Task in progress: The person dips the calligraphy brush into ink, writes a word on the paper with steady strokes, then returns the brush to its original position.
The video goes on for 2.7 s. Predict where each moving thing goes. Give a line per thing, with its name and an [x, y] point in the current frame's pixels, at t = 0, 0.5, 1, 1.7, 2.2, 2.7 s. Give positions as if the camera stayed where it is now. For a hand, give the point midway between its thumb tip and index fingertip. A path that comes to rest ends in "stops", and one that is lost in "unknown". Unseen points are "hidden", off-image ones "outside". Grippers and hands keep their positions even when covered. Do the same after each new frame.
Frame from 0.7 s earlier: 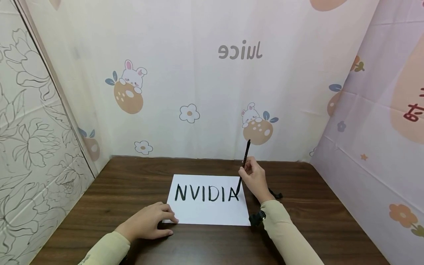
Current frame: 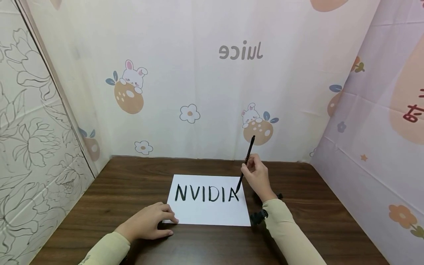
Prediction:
black calligraphy brush: [244, 165] [249, 163] [259, 159] [268, 158] [277, 175] [277, 181]
right hand: [251, 164] [254, 159] [264, 157] [273, 154] [281, 161] [280, 169]

